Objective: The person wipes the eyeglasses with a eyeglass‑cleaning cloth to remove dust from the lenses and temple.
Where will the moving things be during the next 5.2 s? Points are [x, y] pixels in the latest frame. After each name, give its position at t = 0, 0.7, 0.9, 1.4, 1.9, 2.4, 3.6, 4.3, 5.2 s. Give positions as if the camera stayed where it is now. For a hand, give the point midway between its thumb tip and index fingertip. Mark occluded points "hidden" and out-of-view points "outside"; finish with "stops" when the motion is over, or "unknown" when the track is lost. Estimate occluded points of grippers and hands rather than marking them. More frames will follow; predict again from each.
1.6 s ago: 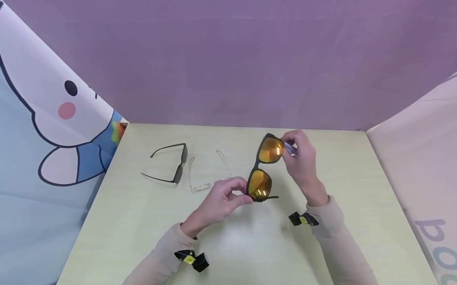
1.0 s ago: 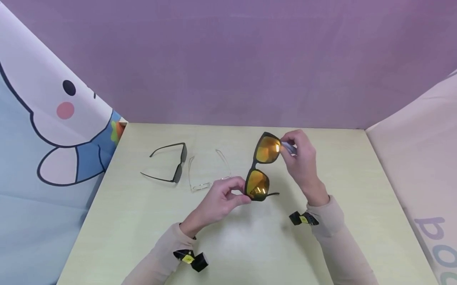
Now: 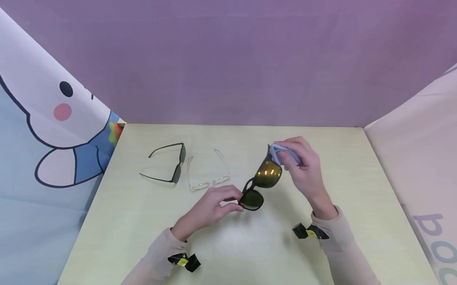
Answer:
orange mirrored sunglasses: [259, 183] [259, 187] [258, 187] [259, 186] [259, 187] [258, 187] [258, 186] [263, 181] [264, 148]
light blue cleaning cloth: [282, 153] [278, 152] [278, 148] [278, 147] [278, 151] [280, 155] [279, 152] [291, 156] [304, 171]
left hand: [243, 208] [241, 210] [241, 209] [241, 209] [241, 209] [241, 209] [241, 208] [243, 200] [243, 159]
right hand: [277, 147] [272, 149] [273, 143] [274, 146] [274, 148] [275, 151] [274, 149] [287, 150] [301, 165]

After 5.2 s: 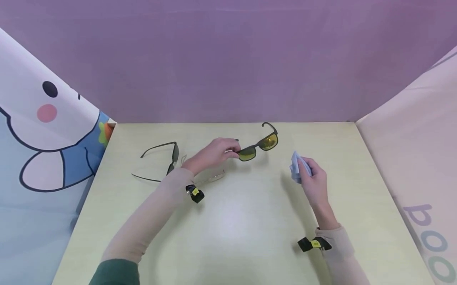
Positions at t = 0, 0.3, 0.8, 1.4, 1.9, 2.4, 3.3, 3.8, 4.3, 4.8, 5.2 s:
orange mirrored sunglasses: [258, 145] [258, 143] [254, 145] [253, 154] stops
thin gold wire-frame eyeglasses: [214, 176] [214, 176] [214, 176] [214, 176] [214, 176] [214, 176] [212, 175] [225, 174] [243, 179] [242, 177] [242, 175]
light blue cleaning cloth: [298, 166] [295, 168] [294, 169] [294, 169] [288, 170] [284, 173] [273, 177] [255, 179] [241, 184] [244, 184] [246, 181]
left hand: [238, 157] [238, 152] [237, 152] [237, 157] [208, 176] [188, 188] [195, 189] [208, 189] [224, 193] stops
right hand: [296, 160] [293, 163] [292, 163] [291, 163] [285, 165] [281, 167] [268, 172] [250, 174] [233, 179] [235, 180] [237, 177]

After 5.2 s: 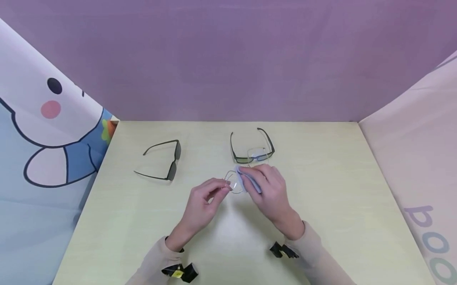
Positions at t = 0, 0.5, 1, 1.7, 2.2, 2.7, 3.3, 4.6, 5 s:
light blue cleaning cloth: [247, 180] [247, 180] [249, 180] [238, 193] [240, 193] [242, 192] [271, 165] [258, 178] [266, 171]
right hand: [238, 175] [239, 176] [240, 175] [233, 186] [234, 187] [235, 186] [265, 158] [255, 170] [260, 165]

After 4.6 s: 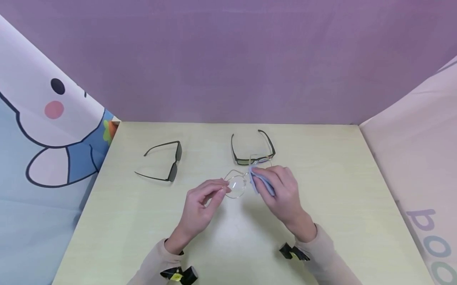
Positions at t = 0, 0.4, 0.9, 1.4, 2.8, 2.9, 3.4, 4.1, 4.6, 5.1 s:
thin gold wire-frame eyeglasses: [246, 174] [246, 173] [246, 173] [245, 174] [245, 172] [244, 173] [245, 174] [250, 167] [254, 164] [253, 164]
light blue cleaning cloth: [259, 180] [266, 172] [273, 169] [274, 170] [264, 180] [265, 181] [250, 181] [242, 178] [239, 173] [241, 174]
right hand: [256, 171] [261, 167] [266, 163] [267, 164] [258, 175] [257, 175] [242, 177] [236, 176] [234, 170] [236, 169]

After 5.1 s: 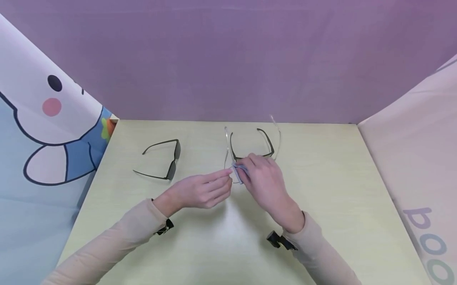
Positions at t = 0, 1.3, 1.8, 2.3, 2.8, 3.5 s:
thin gold wire-frame eyeglasses: [252, 162] [252, 166] [252, 167] [250, 167] [248, 174] [248, 175]
light blue cleaning cloth: [240, 173] [240, 178] [240, 179] [241, 178] [248, 169] [259, 171]
right hand: [235, 168] [231, 175] [232, 175] [232, 175] [242, 168] [254, 167]

